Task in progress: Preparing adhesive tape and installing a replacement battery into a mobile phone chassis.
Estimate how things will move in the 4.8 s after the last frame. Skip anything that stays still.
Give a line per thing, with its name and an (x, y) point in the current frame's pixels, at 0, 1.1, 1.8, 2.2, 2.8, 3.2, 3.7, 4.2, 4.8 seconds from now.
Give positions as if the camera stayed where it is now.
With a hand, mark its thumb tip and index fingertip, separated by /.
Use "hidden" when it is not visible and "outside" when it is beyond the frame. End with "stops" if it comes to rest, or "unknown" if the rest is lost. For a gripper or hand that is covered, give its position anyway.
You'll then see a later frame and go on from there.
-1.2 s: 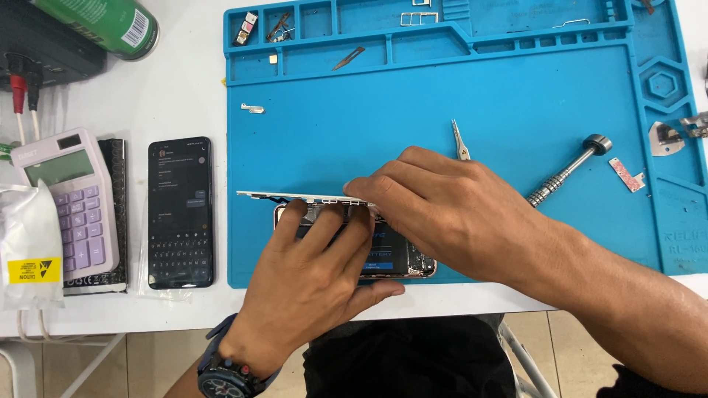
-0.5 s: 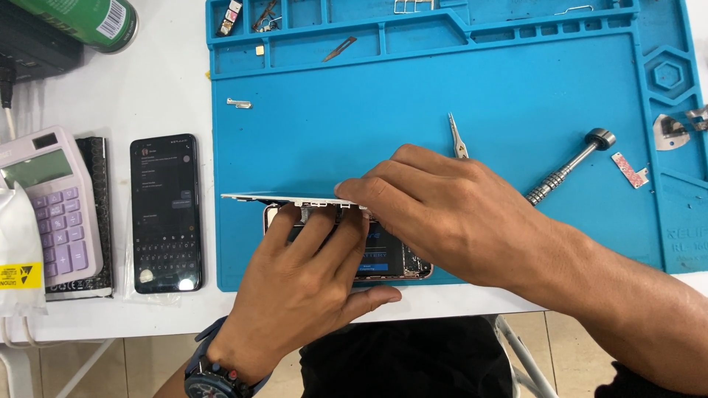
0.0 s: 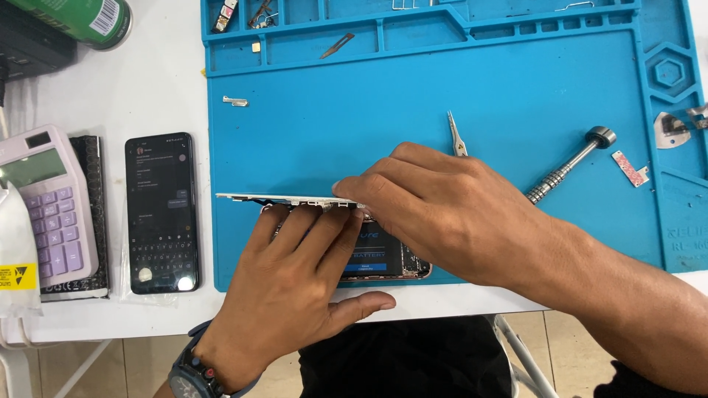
left hand: (397, 301)/(355, 212) (399, 289)/(359, 251) (404, 280)/(363, 244) (408, 290)/(363, 254) (413, 284)/(376, 251) (388, 297)/(351, 266) (404, 295)/(357, 260) (395, 290)/(351, 259) (406, 293)/(355, 264)

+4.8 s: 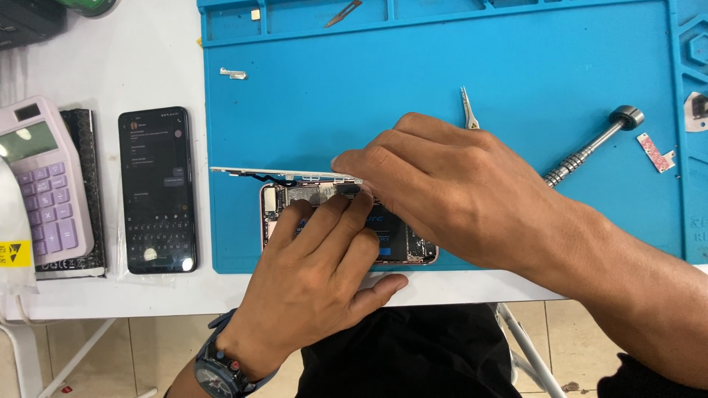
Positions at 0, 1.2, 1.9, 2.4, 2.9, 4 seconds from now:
white phone display assembly: (301, 175) (301, 179) (302, 169) (302, 164) (302, 173) (306, 150)
left hand: (411, 280)/(358, 248) (392, 270)/(340, 247) (380, 264)/(339, 231) (380, 263)/(337, 237) (398, 260)/(353, 244) (377, 271)/(331, 251)
right hand: (369, 179)/(348, 167) (375, 172)/(353, 165) (372, 173)/(354, 159) (371, 173)/(351, 157) (372, 168)/(355, 164) (371, 178)/(355, 144)

